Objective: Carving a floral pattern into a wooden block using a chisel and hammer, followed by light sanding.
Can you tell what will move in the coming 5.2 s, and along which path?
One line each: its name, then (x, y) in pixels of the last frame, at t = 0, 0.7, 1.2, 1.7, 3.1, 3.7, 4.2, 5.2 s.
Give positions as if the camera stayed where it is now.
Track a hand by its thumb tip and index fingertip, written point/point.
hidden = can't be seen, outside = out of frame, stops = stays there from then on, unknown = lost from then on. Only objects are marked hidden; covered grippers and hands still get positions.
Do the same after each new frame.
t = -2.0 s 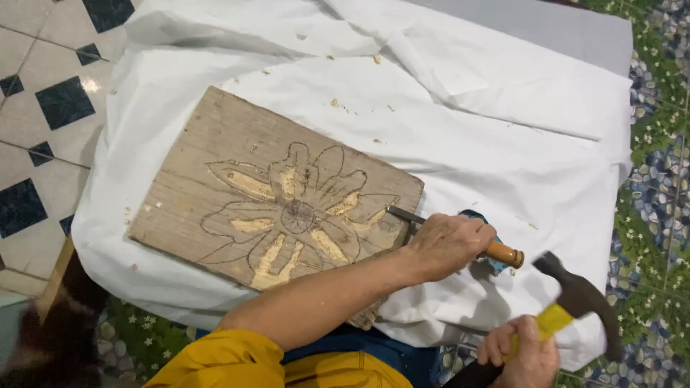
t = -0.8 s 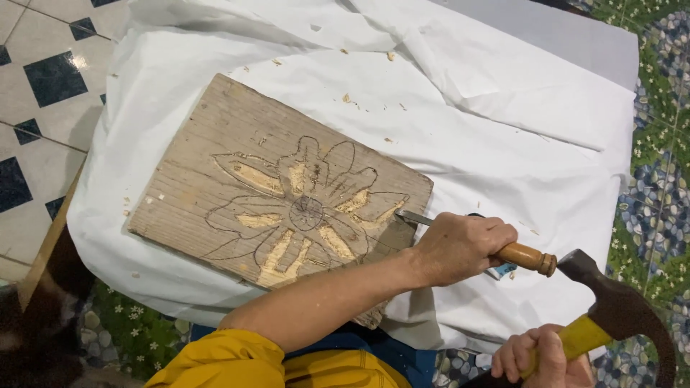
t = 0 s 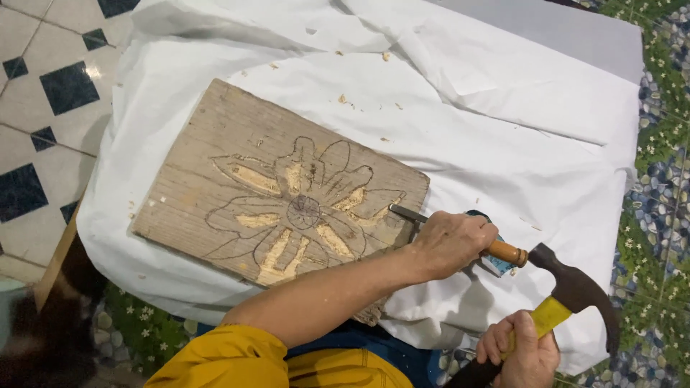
claw hammer with yellow and black handle: (546, 317) (581, 333) (579, 330) (535, 307) (554, 315) (542, 316) (540, 310) (532, 309)
left hand: (484, 243)/(480, 245) (498, 246)/(490, 244) (493, 237)/(486, 243) (481, 243)/(479, 244) (487, 240)/(479, 244) (478, 236)/(473, 243) (478, 235)/(474, 239) (469, 242)/(462, 242)
right hand: (530, 316)/(520, 322) (554, 325)/(542, 343) (550, 321)/(545, 340) (518, 306)/(508, 311) (533, 314)/(521, 319) (522, 313)/(513, 325) (522, 308)/(511, 315) (515, 305)/(501, 322)

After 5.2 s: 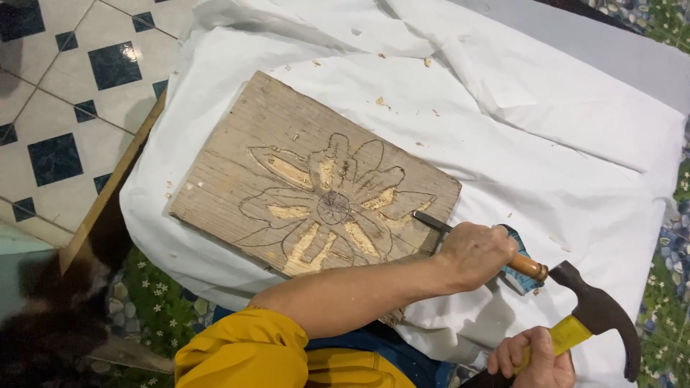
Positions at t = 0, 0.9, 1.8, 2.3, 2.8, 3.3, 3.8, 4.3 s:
wood-handled chisel: (485, 247) (385, 195) (345, 237) (353, 227) (370, 232) (382, 211) (371, 183) (542, 258)
claw hammer with yellow and black handle: (565, 335) (529, 313) (530, 314) (527, 312) (526, 309) (532, 310) (522, 309) (529, 309)
left hand: (502, 257)/(494, 257) (414, 201)/(413, 192) (378, 247)/(366, 257) (374, 239)/(373, 247) (398, 233)/(402, 232) (415, 222)/(405, 211) (399, 185)/(399, 178) (564, 270)/(574, 271)
right hand: (547, 328)/(530, 345) (515, 311)/(503, 312) (517, 312)/(506, 311) (512, 310)/(503, 310) (510, 309)/(502, 309) (513, 310)/(505, 309) (505, 309)/(499, 308) (513, 309)/(505, 316)

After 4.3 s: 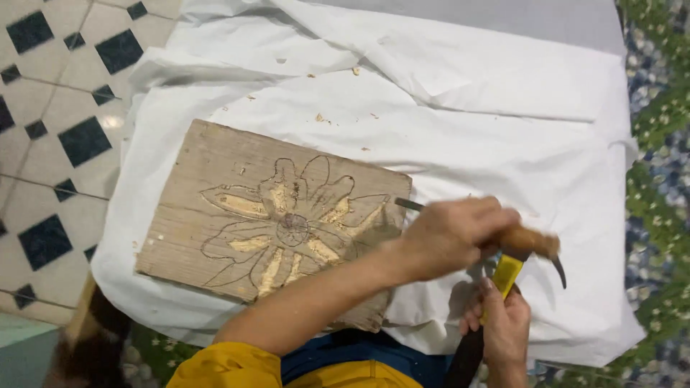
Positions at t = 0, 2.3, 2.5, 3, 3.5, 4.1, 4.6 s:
wood-handled chisel: (483, 226) (476, 209) (473, 210) (472, 218) (472, 228) (465, 223) (461, 222)
claw hammer with yellow and black handle: (503, 278) hidden (616, 324) (595, 326) (535, 313) (543, 310) (552, 315)
left hand: (506, 233)/(511, 232) (497, 228)/(493, 218) (494, 230)/(487, 221) (502, 232)/(486, 222) (488, 227)/(481, 227) (481, 223)/(476, 226) (477, 227)/(475, 225)
right hand: (489, 282)/(483, 290) (664, 325)/(618, 371) (577, 316)/(576, 328) (560, 318)/(550, 332) (517, 311)/(510, 316) (523, 313)/(515, 315) (529, 313)/(522, 317)

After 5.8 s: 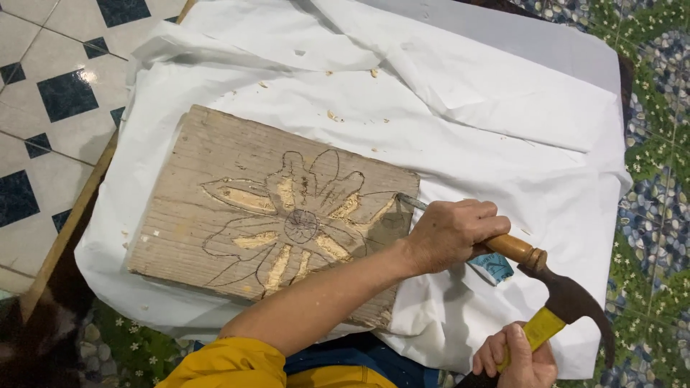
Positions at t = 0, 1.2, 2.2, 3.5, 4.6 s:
wood-handled chisel: (477, 231) (474, 226) (461, 222) (348, 196) (358, 166)
claw hammer with yellow and black handle: (540, 328) (585, 340) (534, 312) (523, 298) (529, 291)
left hand: (500, 248)/(494, 235) (494, 230)/(485, 232) (480, 228)/(473, 231) (393, 200)/(391, 172) (380, 162)/(372, 147)
right hand: (518, 328)/(513, 327) (549, 329)/(537, 346) (513, 309)/(506, 312) (504, 295)/(500, 296) (506, 289)/(506, 292)

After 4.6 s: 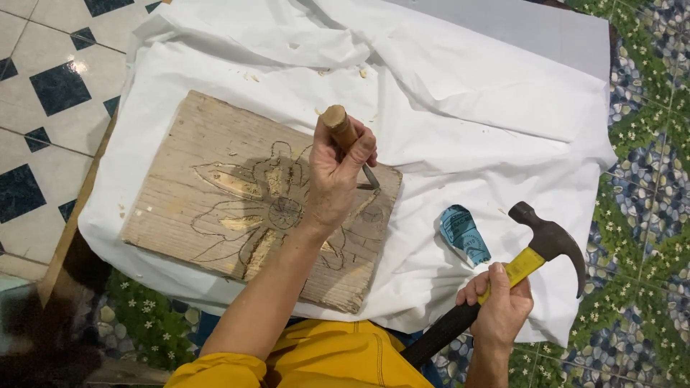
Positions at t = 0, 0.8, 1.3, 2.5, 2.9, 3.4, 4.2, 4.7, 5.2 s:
wood-handled chisel: (350, 145) (347, 164) (343, 166) (323, 172) (324, 166) (282, 154) (358, 182) (456, 249) (464, 232)
claw hammer with yellow and black handle: (520, 267) (509, 250) (406, 173) (357, 160) (339, 144) (443, 182) (472, 254) (489, 269) (511, 273)
left hand: (372, 140)/(364, 127) (369, 162)/(358, 149) (364, 164)/(363, 163) (335, 153)/(338, 162) (337, 151)/(337, 163) (305, 137)/(298, 135) (385, 176)/(378, 161) (479, 259)/(485, 254) (484, 249)/(491, 230)
right hand: (498, 265)/(498, 268) (488, 252)/(485, 250) (399, 197)/(401, 183) (363, 174)/(369, 170) (344, 164)/(350, 158) (423, 194)/(433, 206) (459, 257)/(455, 268) (479, 274)/(474, 277) (493, 276)/(490, 273)

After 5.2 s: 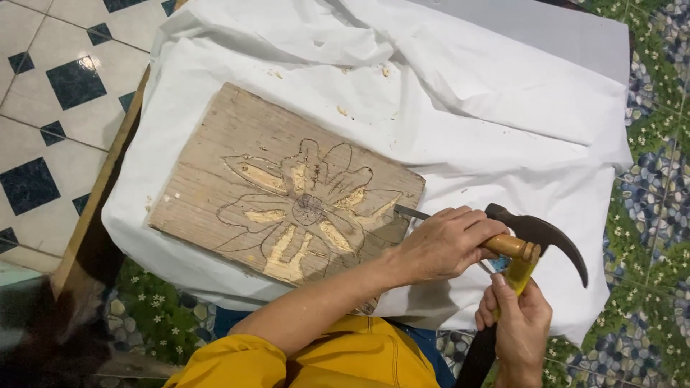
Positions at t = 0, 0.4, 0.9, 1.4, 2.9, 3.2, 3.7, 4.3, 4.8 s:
wood-handled chisel: (472, 233) (468, 229) (468, 229) (463, 225) (462, 227) (461, 227) (458, 227) (464, 231) (463, 214)
claw hammer with yellow and black handle: (517, 276) (533, 278) (536, 278) (538, 277) (561, 313) (559, 311) (550, 307) (544, 306) (542, 297)
left hand: (492, 250)/(501, 231) (490, 247)/(500, 227) (488, 245)/(499, 225) (481, 241)/(493, 219) (481, 227)/(481, 228) (479, 227)/(480, 228) (475, 228)/(474, 230) (485, 233)/(484, 234) (481, 220)/(483, 213)
right hand: (500, 278)/(496, 275) (513, 281)/(510, 278) (517, 281)/(512, 278) (520, 282)/(515, 278) (533, 306)/(527, 312) (529, 304)/(526, 310) (522, 303)/(517, 307) (524, 301)/(519, 306) (520, 292)/(515, 298)

